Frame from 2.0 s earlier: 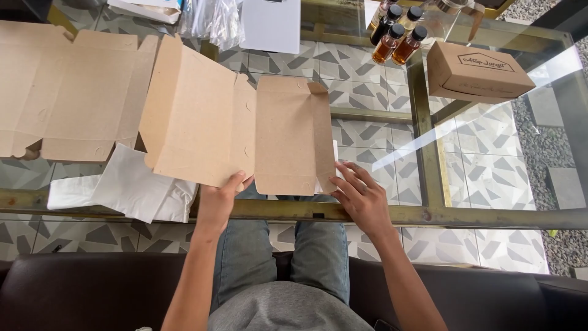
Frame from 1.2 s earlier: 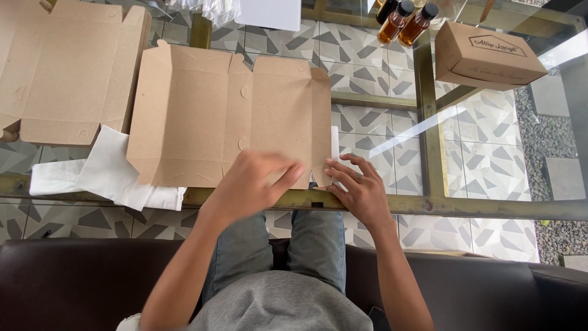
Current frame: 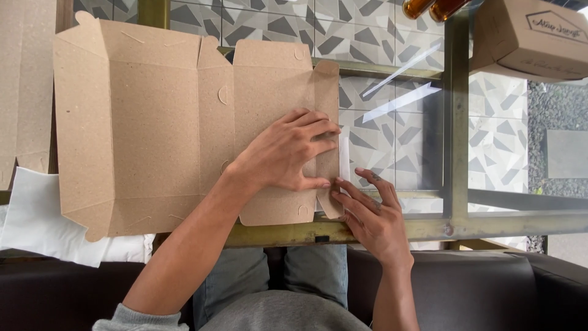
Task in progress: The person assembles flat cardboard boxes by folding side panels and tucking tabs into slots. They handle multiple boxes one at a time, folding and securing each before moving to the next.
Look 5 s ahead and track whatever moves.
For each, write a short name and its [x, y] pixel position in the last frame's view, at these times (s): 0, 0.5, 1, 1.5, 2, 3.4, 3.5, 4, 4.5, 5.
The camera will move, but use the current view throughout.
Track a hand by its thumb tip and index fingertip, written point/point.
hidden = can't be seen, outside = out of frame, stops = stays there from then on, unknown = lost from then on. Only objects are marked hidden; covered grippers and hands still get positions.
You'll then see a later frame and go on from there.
left hand: [328, 187]/[331, 149] [327, 188]/[335, 155] [328, 189]/[336, 155] [328, 188]/[337, 156] [327, 188]/[337, 155] [324, 191]/[334, 158] [324, 191]/[335, 158] [330, 173]/[334, 159] [332, 187]/[332, 160] [331, 182]/[334, 160]
right hand: [333, 209]/[333, 195] [342, 201]/[334, 195] [344, 201]/[337, 197] [339, 210]/[329, 203] [339, 204]/[330, 202] [326, 198]/[325, 182] [328, 195]/[327, 172] [329, 194]/[333, 165] [328, 194]/[333, 164] [322, 209]/[324, 199]

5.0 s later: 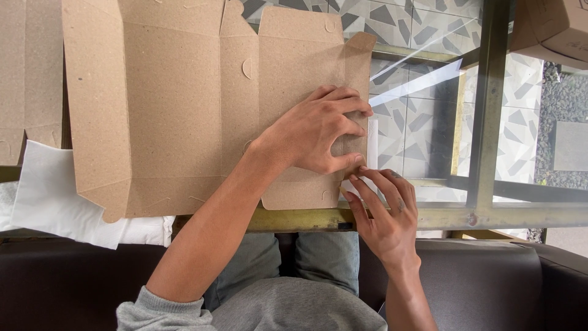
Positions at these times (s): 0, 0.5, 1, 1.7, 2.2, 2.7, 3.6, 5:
right hand: [347, 189]/[352, 178] [347, 191]/[351, 177] [346, 191]/[352, 177] [339, 196]/[344, 178] [339, 195]/[343, 178] [350, 194]/[356, 178] [334, 198]/[347, 174] [353, 198]/[367, 179]

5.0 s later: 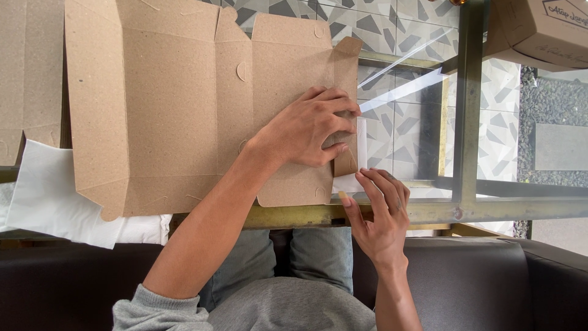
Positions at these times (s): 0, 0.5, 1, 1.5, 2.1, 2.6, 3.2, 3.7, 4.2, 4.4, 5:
unfolded brown cardboard box blank: [217, 109] [217, 109] [216, 110] [218, 109] [219, 110] [221, 107] [221, 108] [221, 107] [226, 107] [223, 112] [233, 113]
left hand: [345, 149]/[351, 136] [347, 149]/[352, 135] [342, 149]/[351, 133] [344, 149]/[353, 133] [341, 147]/[353, 133] [341, 146]/[354, 132] [342, 145]/[353, 131] [342, 142]/[355, 130] [350, 123]/[354, 118] [341, 124]/[344, 120] [303, 203]/[302, 165]
right hand: [343, 194]/[357, 175] [337, 190]/[350, 173] [333, 191]/[349, 168] [335, 192]/[350, 170] [321, 190]/[337, 165] [321, 198]/[338, 168] [324, 199]/[341, 170] [343, 199]/[366, 169] [352, 189]/[372, 159] [352, 194]/[374, 161] [345, 197]/[359, 169]

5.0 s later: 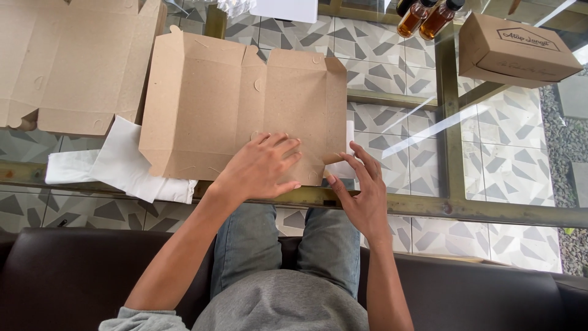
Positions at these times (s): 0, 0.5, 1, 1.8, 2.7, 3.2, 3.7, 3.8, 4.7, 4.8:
unfolded brown cardboard box blank: [244, 110] [249, 104] [253, 99] [251, 91] [380, 35] [471, 48] [415, 122] [398, 128] [378, 130] [380, 129]
small square white napkin: [347, 152] [347, 152] [347, 152] [347, 152] [347, 152] [347, 152] [311, 152] [311, 153] [299, 155] [299, 155]
left hand: [297, 187]/[298, 157] [293, 178]/[296, 165] [303, 171]/[304, 160] [303, 133]/[301, 127] unknown
right hand: [329, 176]/[341, 154] [331, 177]/[344, 149] [304, 201]/[317, 169] [365, 135]/[367, 125] [468, 117]/[484, 97] [504, 114]/[546, 137] [415, 154]/[408, 156] [389, 163]/[385, 163] [362, 178]/[342, 161] [359, 180]/[336, 161]

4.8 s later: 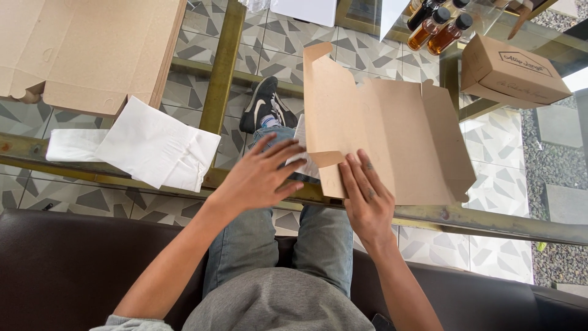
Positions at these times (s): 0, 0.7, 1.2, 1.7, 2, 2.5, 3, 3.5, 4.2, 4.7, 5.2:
unfolded brown cardboard box blank: [384, 134] [369, 136] [366, 135] [360, 128] [357, 126] [360, 126] [357, 125] [356, 125] [355, 124] [357, 118] [363, 125]
left hand: [303, 186]/[303, 163] [274, 161]/[282, 141] [284, 164]/[299, 152] [285, 151]/[296, 145] [278, 153]/[294, 148] [275, 161]/[289, 159] [290, 152]/[281, 161] [284, 134]/[281, 141] [294, 163]/[293, 146] [293, 168]/[300, 166] [315, 185]/[330, 174]
right hand: [360, 181]/[339, 161] [324, 176]/[316, 164] [312, 186]/[313, 171] [313, 182]/[313, 170] [304, 191]/[313, 171] [308, 185]/[312, 172] [307, 184]/[311, 172] [307, 183]/[309, 173] [315, 184]/[311, 176] [322, 181]/[311, 172] [336, 180]/[333, 175]

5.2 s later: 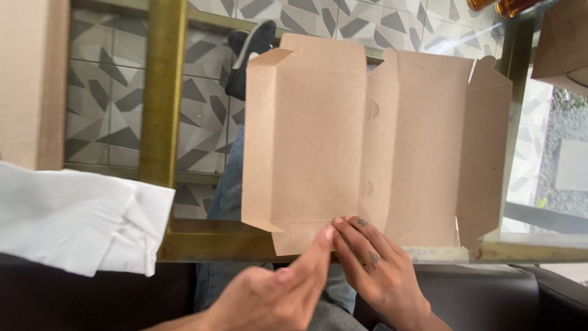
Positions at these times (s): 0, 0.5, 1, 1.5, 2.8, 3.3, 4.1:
unfolded brown cardboard box blank: [379, 149] [373, 140] [373, 138] [366, 137] [367, 135] [371, 131] [368, 142]
left hand: [307, 270]/[328, 237] [309, 242]/[317, 225] [315, 243]/[320, 225] [314, 238]/[313, 218] [313, 231]/[311, 215] [311, 198]/[317, 199] [249, 200]/[261, 191]
right hand: [337, 235]/[332, 226] [342, 234]/[328, 223] [336, 235]/[328, 222] [334, 225]/[326, 217] [335, 214]/[324, 215] [337, 198]/[328, 202] [325, 201]/[319, 206]

